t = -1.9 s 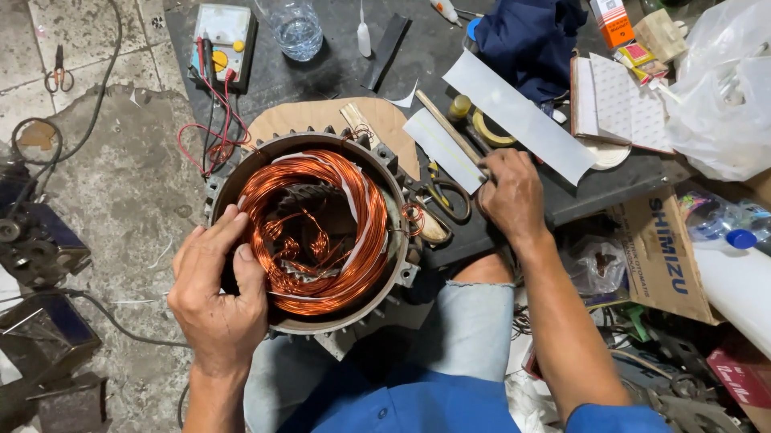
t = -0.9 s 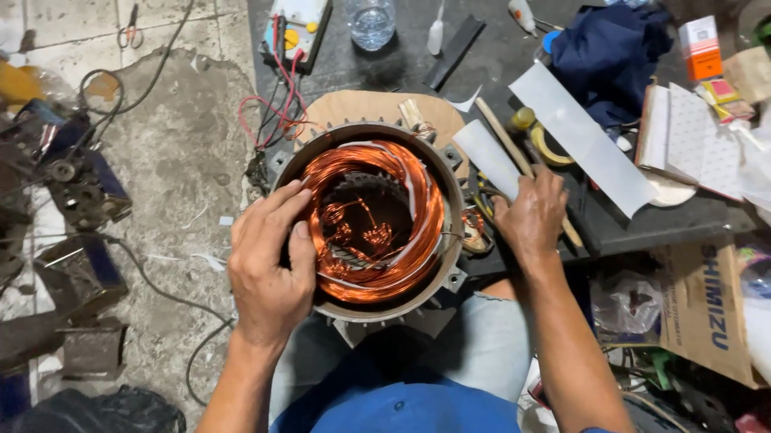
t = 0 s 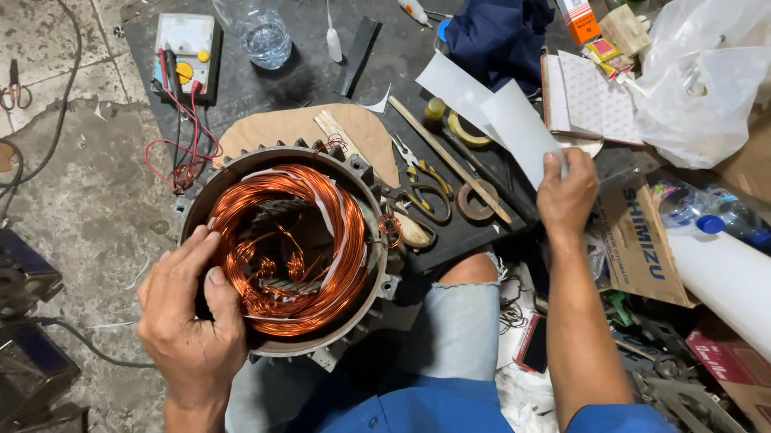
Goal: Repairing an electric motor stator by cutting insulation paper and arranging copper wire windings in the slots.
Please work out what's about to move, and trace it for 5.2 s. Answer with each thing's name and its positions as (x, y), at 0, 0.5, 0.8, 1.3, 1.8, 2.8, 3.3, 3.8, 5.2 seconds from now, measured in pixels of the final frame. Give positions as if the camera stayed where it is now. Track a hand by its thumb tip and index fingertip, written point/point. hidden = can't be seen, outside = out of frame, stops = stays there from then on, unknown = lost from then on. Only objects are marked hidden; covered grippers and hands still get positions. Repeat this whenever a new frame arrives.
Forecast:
short white insulation paper sheet: (524, 130) (522, 143) (527, 150) (550, 150) (509, 151) (225, 103) (224, 113) stops
left hand: (213, 271)/(216, 238) (195, 278)/(192, 248) (167, 295)/(174, 262) (177, 290)/(181, 263) (172, 293)/(179, 263) (165, 298)/(170, 282) (190, 296)/(188, 245) (188, 304)/(195, 250) (164, 300)/(170, 273)
right hand: (550, 154)/(555, 164) (547, 162)/(559, 167) (549, 167)/(559, 165) (567, 178)/(573, 181) (513, 197)/(545, 161) (291, 207)/(286, 143) (287, 202)/(289, 144) (288, 204)/(293, 146) (288, 207)/(286, 150)

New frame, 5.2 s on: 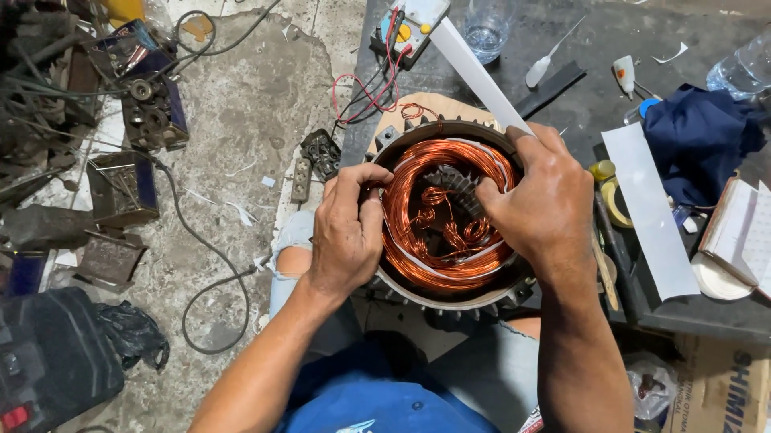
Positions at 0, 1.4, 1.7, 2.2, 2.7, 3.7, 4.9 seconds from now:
short white insulation paper sheet: (482, 79) (555, 57) (519, 62) (505, 70) (504, 73) (643, 132) (383, 188)
left hand: (369, 195)/(385, 177) (364, 199)/(380, 179) (364, 198)/(382, 179) (365, 195)/(383, 179) (364, 198)/(380, 181) (362, 198)/(390, 179) (417, 196)/(411, 212)
right hand: (486, 179)/(509, 134) (538, 158)/(526, 133) (487, 180)/(517, 133) (485, 179)/(517, 134) (485, 181)/(514, 137) (594, 220)/(610, 183) (611, 275)/(610, 263)

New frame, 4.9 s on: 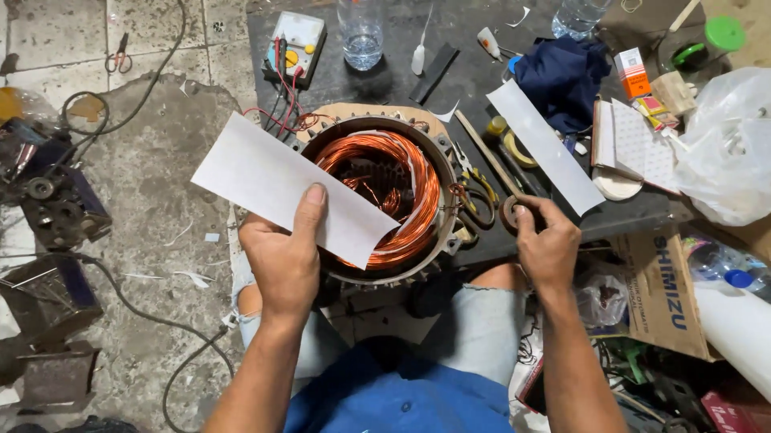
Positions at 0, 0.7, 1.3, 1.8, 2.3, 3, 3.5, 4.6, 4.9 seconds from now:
short white insulation paper sheet: (289, 189) (299, 191) (407, 224) (496, 197) (436, 241) (395, 212) (387, 223) stops
large brass-handled scissors: (472, 202) (474, 199) (566, 212) (641, 209) (597, 253) (502, 296) (495, 295) (494, 287) (495, 285)
left hand: (320, 186)/(323, 203) (327, 190)/(323, 195) (388, 237)/(378, 167) (509, 366)/(434, 349) (482, 249)/(484, 237) (458, 222)/(449, 214) (454, 221)/(451, 222) (454, 223)/(448, 226) (460, 229)/(456, 234)
right hand: (523, 207)/(519, 198) (470, 235)/(473, 205) (525, 225)/(525, 242) (564, 214)/(568, 202) (520, 263)/(529, 259) (474, 299)/(490, 305) (465, 295)/(485, 300) (478, 286)/(498, 308) (473, 285)/(503, 308)

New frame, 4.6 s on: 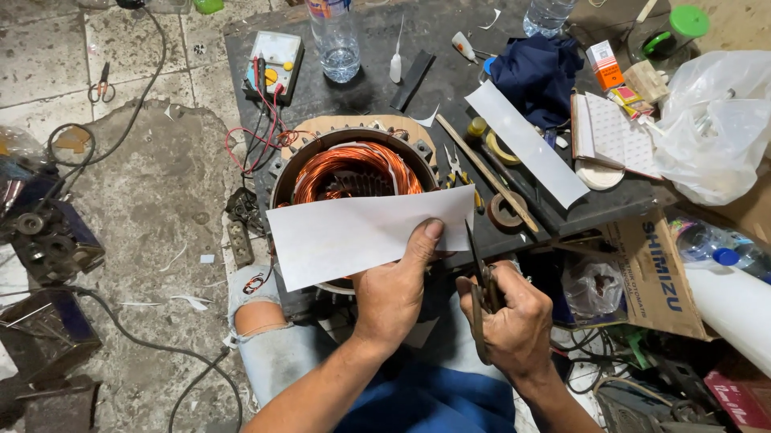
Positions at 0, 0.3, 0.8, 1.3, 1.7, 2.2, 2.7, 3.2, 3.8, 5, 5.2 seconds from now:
short white insulation paper sheet: (371, 233) (370, 234) (368, 229) (372, 227) (375, 225) (387, 228) (396, 235) (402, 234) (425, 257) (409, 260) (408, 261)
large brass-handled scissors: (479, 283) (479, 281) (478, 281) (479, 282) (480, 286) (484, 290) (484, 291) (479, 296) (482, 297) (466, 294) (466, 294)
left hand: (433, 223)/(428, 226) (439, 229)/(436, 233) (424, 224)/(423, 228) (427, 228)/(427, 228) (433, 237)/(427, 248) (442, 253)/(439, 272) (447, 264)/(432, 284) (428, 241)/(418, 251) (444, 269)/(425, 291) (421, 247)/(423, 262) (421, 249)/(423, 264)
right hand: (465, 284)/(486, 303) (459, 283)/(491, 303) (454, 281)/(494, 309) (453, 281)/(496, 309) (458, 283)/(490, 312) (463, 288)/(492, 308) (465, 290)/(493, 313) (463, 293)/(483, 313) (478, 308)/(497, 315) (430, 308)/(485, 316) (432, 308)/(484, 312)

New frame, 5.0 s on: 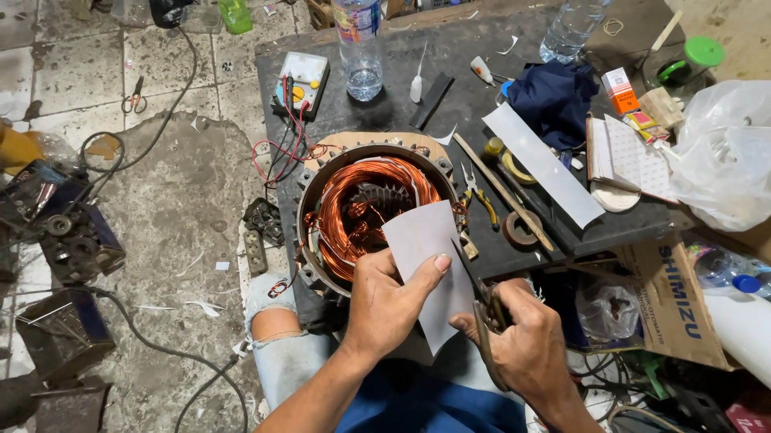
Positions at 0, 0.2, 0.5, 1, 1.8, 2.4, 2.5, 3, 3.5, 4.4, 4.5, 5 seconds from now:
short white insulation paper sheet: (431, 271) (430, 271) (432, 272) (441, 281) (436, 299) (428, 324) (425, 328) (416, 348) (399, 359) (436, 283) (429, 274) (460, 275)
large brass-handled scissors: (484, 307) (484, 306) (487, 307) (493, 305) (494, 312) (498, 321) (498, 323) (493, 331) (490, 340) (484, 314) (507, 303) (572, 231)
left hand: (444, 258)/(445, 273) (443, 260)/(444, 275) (445, 261)/(441, 281) (449, 263)/(444, 275) (448, 268)/(449, 282) (455, 291)/(445, 303) (455, 297)/(428, 314) (458, 318)/(452, 325) (449, 330)/(422, 334) (434, 245)/(439, 239) (417, 244)/(418, 235) (389, 286)/(381, 302)
right hand: (450, 318)/(502, 330) (451, 319)/(502, 326) (454, 317)/(500, 332) (460, 318)/(497, 331) (454, 329)/(508, 333) (465, 342)/(497, 337) (462, 347)/(508, 341) (462, 357)/(495, 348) (459, 364)/(501, 361) (451, 328)/(456, 327) (466, 315)/(479, 314) (516, 252)/(528, 241)

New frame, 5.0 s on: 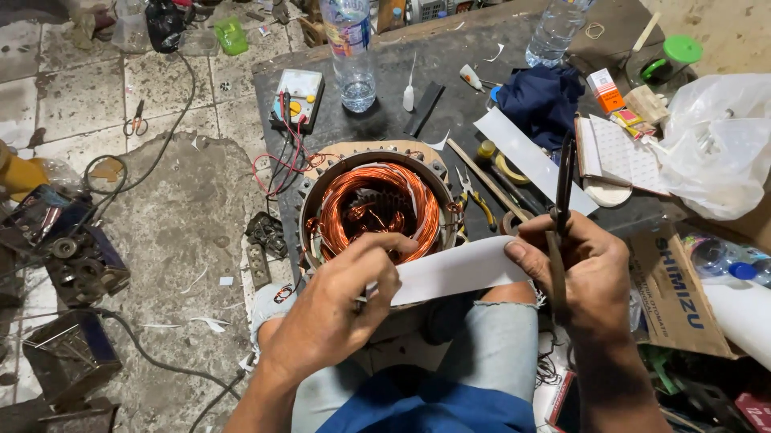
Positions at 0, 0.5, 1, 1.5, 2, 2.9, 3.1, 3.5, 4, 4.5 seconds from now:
short white insulation paper sheet: (455, 269) (425, 192) (386, 169) (378, 173) (375, 173) (375, 176) (369, 190) (377, 207) (393, 221) (401, 232)
large brass-handled scissors: (560, 223) (558, 240) (468, 295) (458, 294) (457, 292) (462, 292) (462, 300) stops
left hand: (388, 282)/(381, 296) (399, 260)/(401, 206) (409, 247)/(376, 191) (419, 252)/(375, 199) (417, 252)/(375, 200) (422, 253)/(361, 201) (394, 227)/(344, 198) (396, 228)/(378, 266) (409, 239)/(386, 277) (419, 250)/(408, 280)
right hand: (508, 246)/(519, 234) (516, 253)/(521, 246) (441, 306)/(482, 317) (433, 305)/(473, 310) (433, 304)/(477, 313) (441, 299)/(488, 319) (441, 307)/(476, 324) (437, 314)/(473, 331) (440, 310)/(475, 328) (455, 318)/(480, 325)

